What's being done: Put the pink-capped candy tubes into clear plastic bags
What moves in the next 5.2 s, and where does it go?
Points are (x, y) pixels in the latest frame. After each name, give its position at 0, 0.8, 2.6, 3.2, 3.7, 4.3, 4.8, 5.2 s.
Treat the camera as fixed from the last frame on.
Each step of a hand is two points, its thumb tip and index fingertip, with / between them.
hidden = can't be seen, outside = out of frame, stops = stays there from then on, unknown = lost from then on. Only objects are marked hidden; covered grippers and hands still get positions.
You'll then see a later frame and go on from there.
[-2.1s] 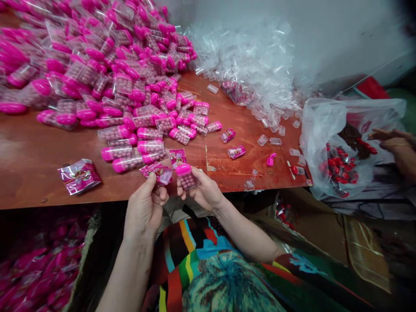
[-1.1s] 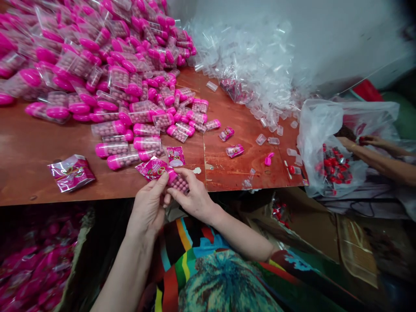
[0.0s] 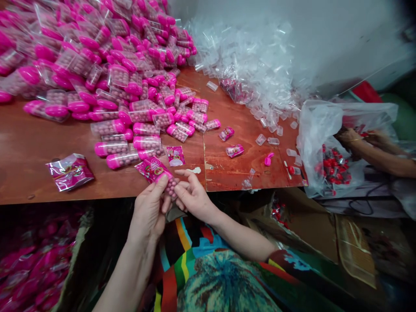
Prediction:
pink-capped candy tube: (168, 184) (171, 185) (173, 187) (174, 189) (172, 186) (178, 178) (214, 140) (214, 140)
pink printed plastic sleeve: (157, 170) (156, 171) (160, 176) (165, 181) (168, 182) (177, 178) (214, 140) (214, 140)
pink printed plastic sleeve: (176, 155) (176, 155) (176, 155) (176, 155) (176, 155) (176, 155) (172, 153) (165, 153)
left hand: (172, 175)/(172, 187) (170, 176)/(172, 188) (171, 182)/(173, 190) (179, 186)/(181, 197) (180, 185)/(177, 201) (186, 180)/(186, 188) (168, 170)/(167, 171) (172, 159)/(168, 169)
right hand: (173, 188)/(173, 175) (177, 189)/(177, 176) (181, 186)/(181, 181) (180, 188)/(180, 180) (181, 190)/(181, 182) (184, 183)/(184, 179) (177, 158)/(176, 150) (172, 161)/(167, 152)

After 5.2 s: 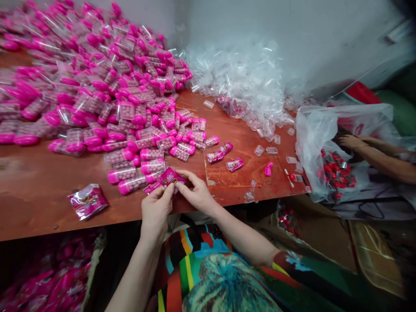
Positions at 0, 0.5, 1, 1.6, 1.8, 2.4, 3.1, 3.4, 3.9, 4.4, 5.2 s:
pink-capped candy tube: (153, 166) (152, 168) (162, 180) (172, 191) (171, 192) (177, 194) (175, 195) (173, 196) (174, 196) (199, 169) (201, 166)
pink printed plastic sleeve: (170, 178) (150, 193) (144, 192) (152, 192) (153, 192) (153, 188) (156, 185) (153, 186) (164, 193) (199, 169) (201, 166)
left hand: (177, 183)/(174, 191) (150, 189)/(144, 201) (140, 187)/(133, 203) (152, 185)/(149, 199) (156, 185)/(155, 197) (172, 190)/(170, 211) (168, 191)/(171, 203) (168, 193)/(170, 205) (174, 195)/(175, 210) (165, 198)/(167, 197) (161, 194)/(158, 193)
right hand: (177, 183)/(172, 175) (153, 174)/(149, 164) (164, 173)/(165, 172) (169, 198)/(169, 183) (168, 200)/(170, 183) (171, 203)/(171, 184) (171, 204)/(168, 185) (173, 203)/(172, 188) (176, 201)/(175, 190) (197, 179)/(201, 165) (168, 189)/(167, 190)

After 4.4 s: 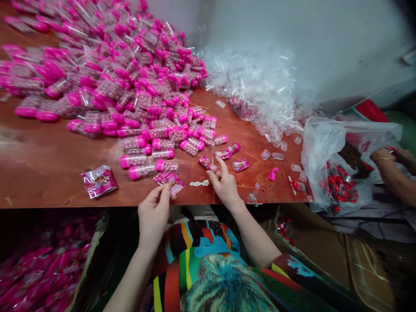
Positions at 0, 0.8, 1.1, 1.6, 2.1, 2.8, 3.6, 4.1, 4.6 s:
pink-capped candy tube: (167, 166) (167, 166) (167, 166) (167, 166) (167, 166) (182, 165) (179, 183) (178, 186) (177, 187)
pink printed plastic sleeve: (167, 179) (166, 176) (167, 175) (171, 175) (161, 180) (155, 185) (157, 180) (162, 176) (166, 176)
left hand: (174, 186)/(175, 186) (169, 183)/(166, 182) (172, 183)/(168, 194) (175, 180)/(173, 180) (167, 185)/(163, 196) (150, 179)/(143, 188) (156, 177)/(153, 182) (174, 179)/(172, 191) (177, 181)/(175, 191)
right hand: (205, 173)/(209, 160) (176, 179)/(175, 180) (176, 179)/(172, 169) unknown

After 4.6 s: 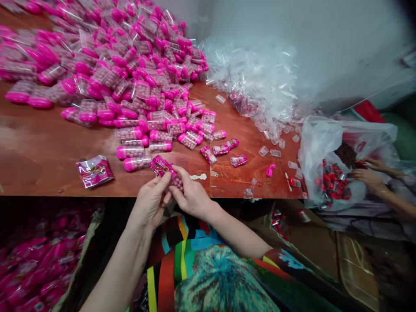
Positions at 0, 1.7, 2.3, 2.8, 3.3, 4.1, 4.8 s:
pink-capped candy tube: (174, 179) (202, 162) stops
pink printed plastic sleeve: (163, 168) (202, 162) stops
pink printed plastic sleeve: hidden (171, 176) (167, 167) (166, 167) (161, 173) (166, 166) (163, 167)
left hand: (175, 173)/(172, 183) (170, 182)/(166, 177) (174, 174)/(172, 178) (169, 166)/(162, 178) (159, 166)/(156, 179) (177, 170)/(173, 178) (165, 166)/(157, 177)
right hand: (170, 190)/(171, 168) (178, 182)/(174, 178) (175, 173)/(173, 164) (179, 168)/(174, 162) (173, 174)/(166, 162) (175, 170)/(172, 161) (183, 145)/(186, 139)

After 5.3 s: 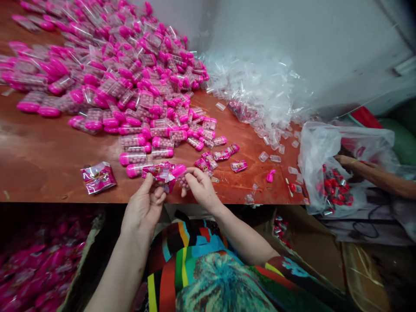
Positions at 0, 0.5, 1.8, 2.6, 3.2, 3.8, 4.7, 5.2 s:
pink-capped candy tube: (183, 176) (181, 182) (179, 191) (179, 191) (180, 192) (180, 188) (182, 186) (179, 184)
pink printed plastic sleeve: (161, 176) (164, 176) (164, 174) (165, 175) (166, 175) (167, 176) (180, 185) (178, 183)
left hand: (155, 174)/(153, 181) (161, 171)/(158, 182) (176, 176)/(175, 190) (180, 178)/(176, 195) (181, 183)/(179, 197) (179, 179)/(177, 189) (189, 190)/(185, 202) (184, 191)/(184, 200)
right hand: (185, 173)/(181, 174) (185, 183)/(181, 180) (182, 186)/(177, 177) (181, 188)/(180, 178) (182, 186)/(178, 179) (177, 199)/(177, 179) (182, 200)/(180, 182) (185, 190)/(181, 182)

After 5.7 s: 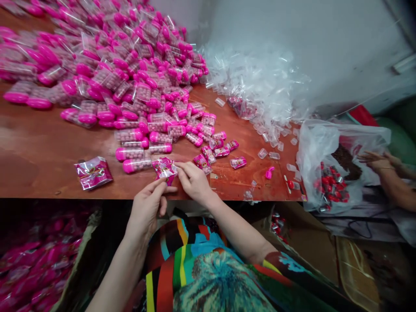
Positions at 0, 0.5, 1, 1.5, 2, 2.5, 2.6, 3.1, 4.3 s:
pink-capped candy tube: (137, 165) (137, 165) (137, 165) (135, 166) (169, 173) (184, 180) (185, 178) (182, 181) (191, 175)
pink printed plastic sleeve: (166, 169) (163, 166) (157, 169) (113, 191) (134, 178) (162, 174) (163, 173) (167, 171) (174, 181)
left hand: (169, 183)/(168, 180) (167, 174)/(165, 180) (163, 173)/(159, 183) (119, 192)/(115, 204) (141, 180)/(136, 190) (163, 174)/(160, 182) (165, 174)/(163, 183) (172, 175)/(173, 184) (186, 185)/(185, 192)
right hand: (178, 170)/(175, 161) (169, 172)/(164, 168) (164, 168)/(157, 166) (134, 170)/(134, 162) (173, 162)/(163, 175) (181, 184)/(181, 175) (179, 182)/(184, 172) (177, 186)/(181, 173) (185, 182)/(187, 166)

